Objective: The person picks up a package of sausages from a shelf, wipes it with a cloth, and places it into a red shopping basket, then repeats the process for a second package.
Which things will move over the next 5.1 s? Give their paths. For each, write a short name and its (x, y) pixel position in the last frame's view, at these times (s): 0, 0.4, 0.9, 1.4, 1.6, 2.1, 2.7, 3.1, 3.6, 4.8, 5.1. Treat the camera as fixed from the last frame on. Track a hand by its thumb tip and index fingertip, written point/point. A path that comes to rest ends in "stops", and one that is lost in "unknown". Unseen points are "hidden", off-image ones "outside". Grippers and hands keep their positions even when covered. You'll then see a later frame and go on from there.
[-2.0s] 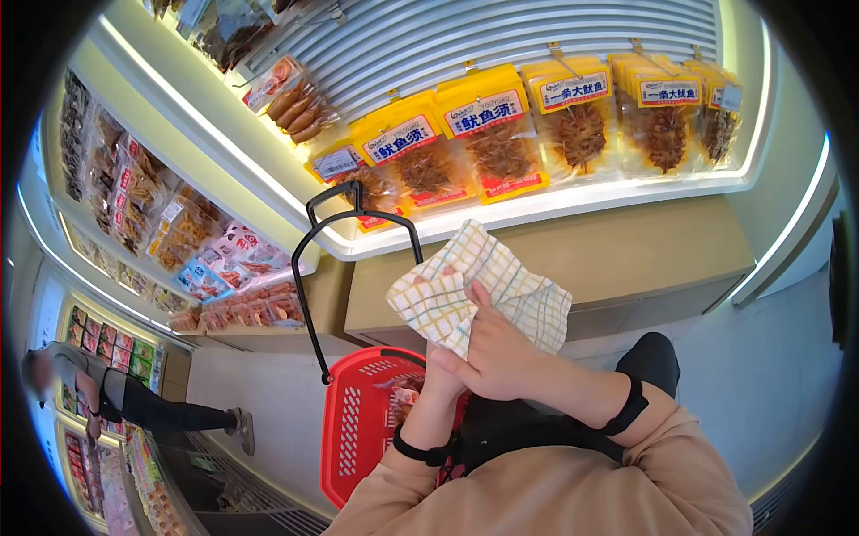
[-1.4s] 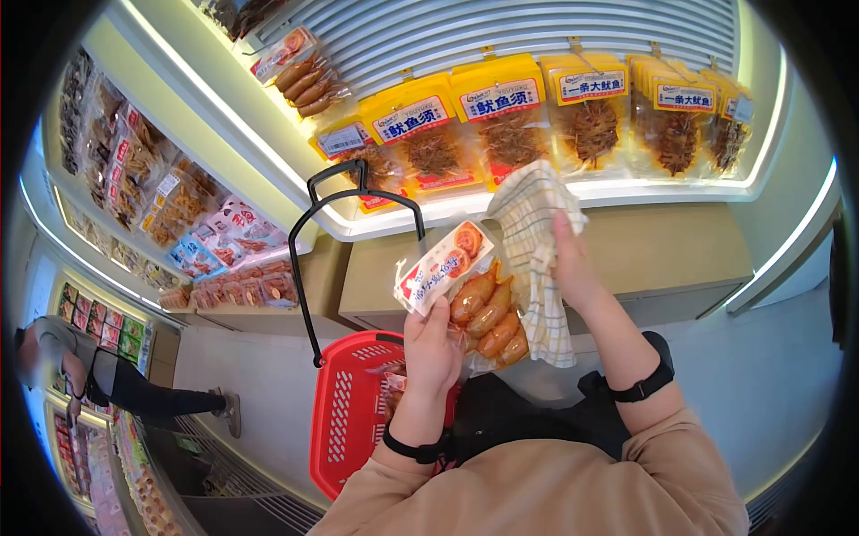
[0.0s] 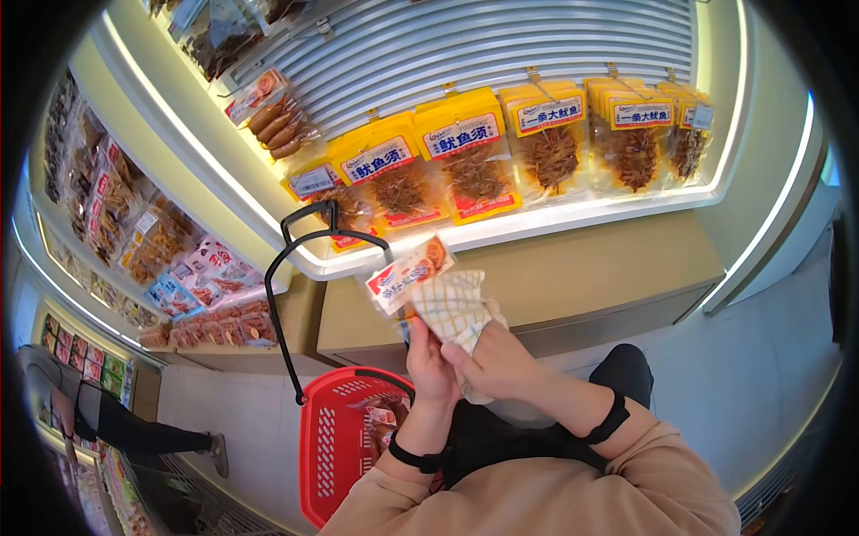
white checkered cloth: (456, 311) (466, 346) (591, 281) (506, 314) (481, 334) (444, 346) (436, 299) (450, 328) (467, 346) (552, 319) (553, 317)
clear sausage package: (427, 297) (387, 301) (396, 295) (446, 294) (411, 312) (396, 301) (422, 292) (401, 298) (391, 286) (283, 119) (290, 92)
left hand: (415, 318)/(437, 290) (366, 310)/(389, 279) (388, 313)/(401, 282) (453, 330)/(410, 294) (396, 315)/(435, 290) (384, 307)/(416, 281) (413, 313)/(443, 291) (390, 308)/(418, 280) (381, 286)/(393, 271) (281, 128)/(281, 122) (283, 100)/(286, 100)
right hand: (448, 352)/(437, 318) (482, 377)/(468, 353) (642, 251)/(611, 232) (486, 322)/(483, 305) (486, 316)/(478, 307) (433, 394)/(435, 344) (427, 338)/(426, 297) (439, 367)/(438, 327) (462, 350)/(447, 329) (546, 287)/(551, 286) (545, 284)/(552, 287)

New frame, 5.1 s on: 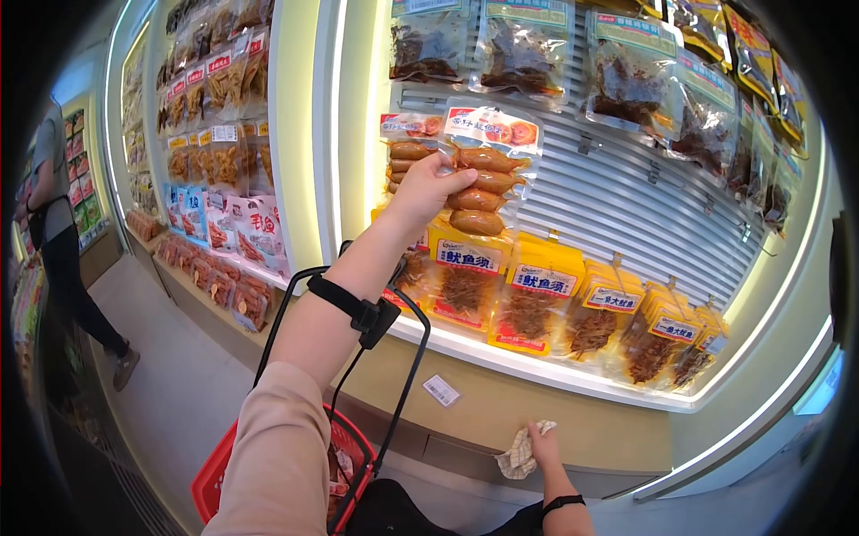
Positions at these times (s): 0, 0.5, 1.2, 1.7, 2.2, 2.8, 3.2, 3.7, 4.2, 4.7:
white checkered cloth: (521, 453) (521, 452) (521, 452) (521, 452) (526, 452) (525, 445) (527, 427) (428, 452) (450, 463) (429, 484)
clear sausage package: hidden hidden hidden hidden hidden (317, 510) (301, 449) (411, 449) (444, 482) (457, 495)
left hand: (474, 172)/(467, 169) (474, 166)/(470, 169) (478, 170)/(461, 175) (476, 214)/(457, 193) (288, 489)/(279, 483) (329, 516)/(320, 510) (291, 452)/(295, 449) (407, 453)/(428, 440) (450, 510)/(462, 475) (443, 499)/(456, 486)
right hand: (529, 424)/(531, 429) (528, 426)/(531, 430) (529, 425)/(530, 427) (531, 425)/(533, 426) (542, 421)/(541, 423) (559, 419)/(540, 418) (571, 424)/(548, 407) (423, 476)/(420, 443) (445, 476)/(448, 448) (417, 487)/(433, 455)

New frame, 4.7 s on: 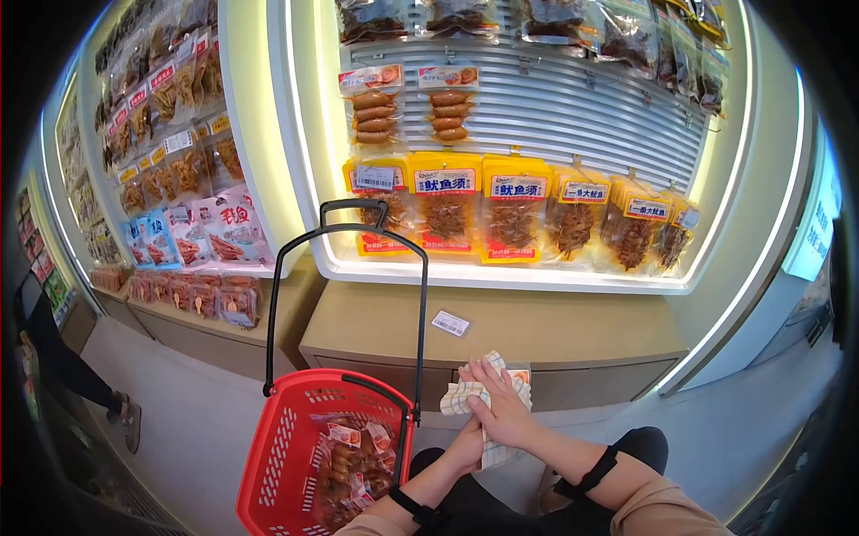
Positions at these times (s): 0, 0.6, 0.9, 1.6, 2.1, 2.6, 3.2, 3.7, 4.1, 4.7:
white checkered cloth: (481, 395) (502, 401) (489, 364) (465, 398) (494, 426) (465, 430) (463, 469) (456, 408) (465, 421) (551, 373)
clear sausage package: (507, 406) (473, 402) (453, 390) (447, 380) (456, 384) (423, 385) (410, 387) (421, 388) (421, 392) (432, 395)
left hand: (497, 412)/(501, 400) (483, 417)/(482, 382) (447, 395)/(460, 374) (439, 393)/(460, 380) (452, 394)/(461, 372) (429, 390)/(433, 368) (391, 384)/(411, 363) (415, 394)/(432, 376) (419, 399)/(429, 378) (408, 387)/(443, 375)
right hand: (470, 402)/(473, 365) (501, 338)/(495, 342) (481, 379)/(479, 353) (456, 443)/(448, 410) (480, 408)/(479, 396) (474, 406)/(474, 397) (472, 458)/(463, 437) (435, 443)/(444, 406) (444, 445)/(451, 412) (576, 373)/(558, 361)

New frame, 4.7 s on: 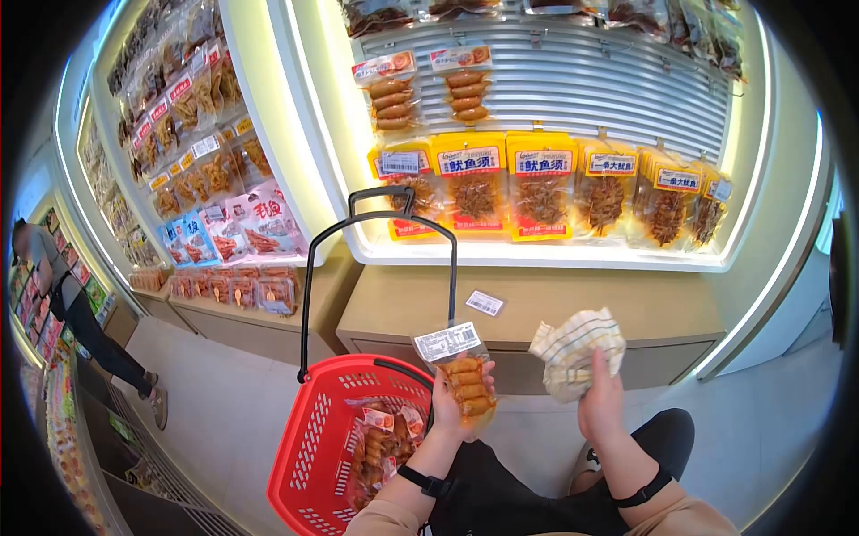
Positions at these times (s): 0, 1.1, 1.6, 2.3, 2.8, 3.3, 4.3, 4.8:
white checkered cloth: (577, 351) (493, 387) (531, 434) (564, 207) (502, 143) (500, 147) (554, 300) (509, 301)
clear sausage package: (460, 375) (455, 365) (433, 346) (510, 146) (465, 74) (457, 82) (463, 95) (463, 95)
left hand: (436, 366)/(472, 355) (429, 374)/(464, 353) (387, 337)/(427, 318) (461, 306)/(472, 306) (471, 348)/(468, 343) (475, 353)/(470, 347) (369, 466)/(358, 458) (344, 440)/(338, 438)
right hand: (602, 351)/(585, 338) (462, 445)/(463, 395) (527, 430)/(535, 426) (528, 150)/(521, 140) (472, 70)/(468, 77) (463, 78)/(461, 88) (569, 237)/(560, 235) (553, 245)/(520, 255)

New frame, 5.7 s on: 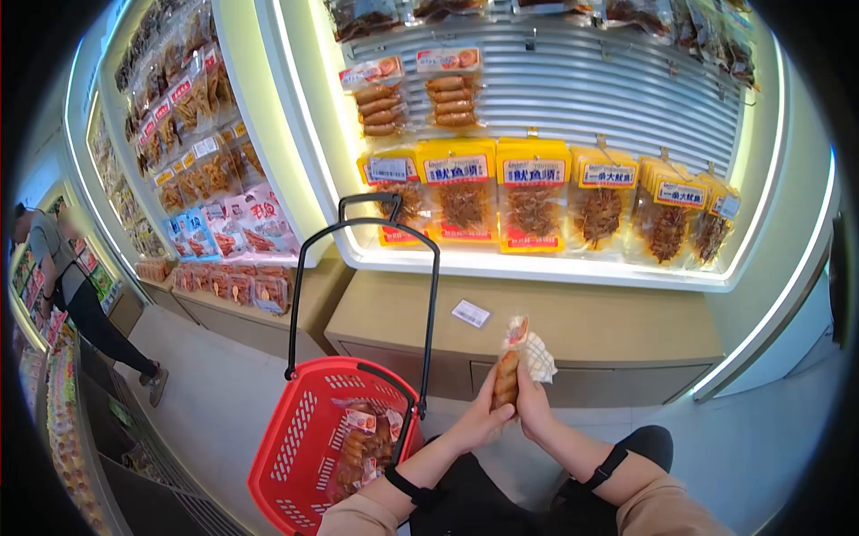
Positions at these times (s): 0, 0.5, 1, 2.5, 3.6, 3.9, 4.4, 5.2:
white checkered cloth: (538, 359) (543, 344) (487, 383) (483, 423) (467, 417) (477, 409) (494, 384) (505, 387)
clear sausage package: (507, 371) (461, 391) (469, 405) (464, 408) (447, 394) (439, 388) (456, 394) (432, 392)
left hand: (514, 403)/(504, 365) (447, 389)/(466, 376) (484, 413)/(481, 391) (447, 391)/(434, 375) (437, 396)/(464, 385) (418, 386)/(436, 370) (439, 402)/(452, 377) (410, 391)/(413, 367)
right hand: (522, 362)/(502, 367) (533, 357)/(529, 338) (469, 423)/(463, 396) (486, 394)/(457, 397) (455, 455)/(448, 419) (506, 404)/(494, 398) (482, 410)/(481, 377) (518, 382)/(504, 375)

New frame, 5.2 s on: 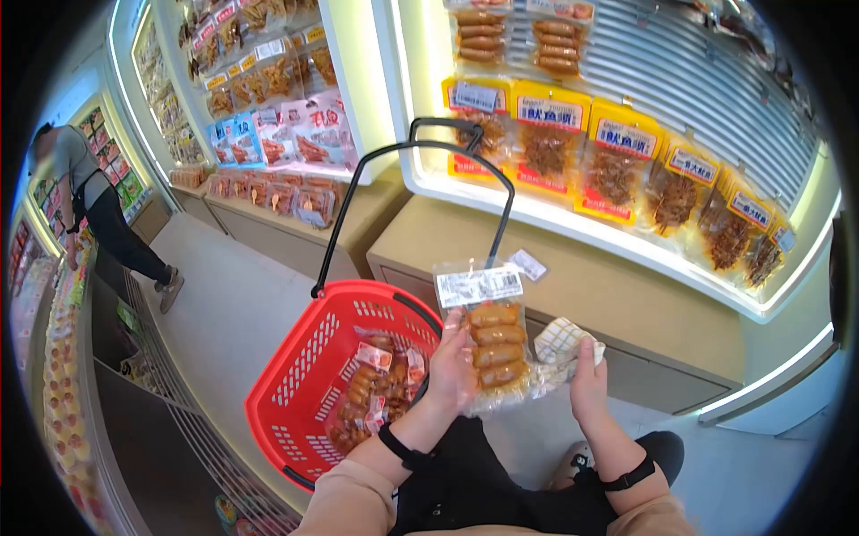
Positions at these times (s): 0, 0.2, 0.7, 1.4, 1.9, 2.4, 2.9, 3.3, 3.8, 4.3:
white checkered cloth: (565, 347) (569, 360) (544, 380) (546, 375) (553, 401) (576, 374) (569, 377) (560, 382) (557, 381) (559, 372)
clear sausage package: (490, 335) (517, 351) (524, 344) (504, 310) (500, 101) (567, 1) (561, 32) (562, 4) (561, 17) (554, 33)
left hand: (467, 329)/(473, 304) (498, 345)/(504, 322) (522, 363)/(535, 350) (495, 310)/(525, 309) (493, 103)/(472, 82) outside (553, 28)/(530, 2) (554, 1)/outside (551, 11)/outside (549, 30)/(521, 7)
right hand: (582, 345)/(565, 335) (567, 342)/(556, 329) (536, 364)/(530, 360) (521, 419)/(515, 383) (546, 371)/(539, 389) (567, 343)/(560, 363) (560, 344)/(554, 364) (548, 353)/(548, 368) (544, 353)/(544, 368) (547, 347)/(544, 361)

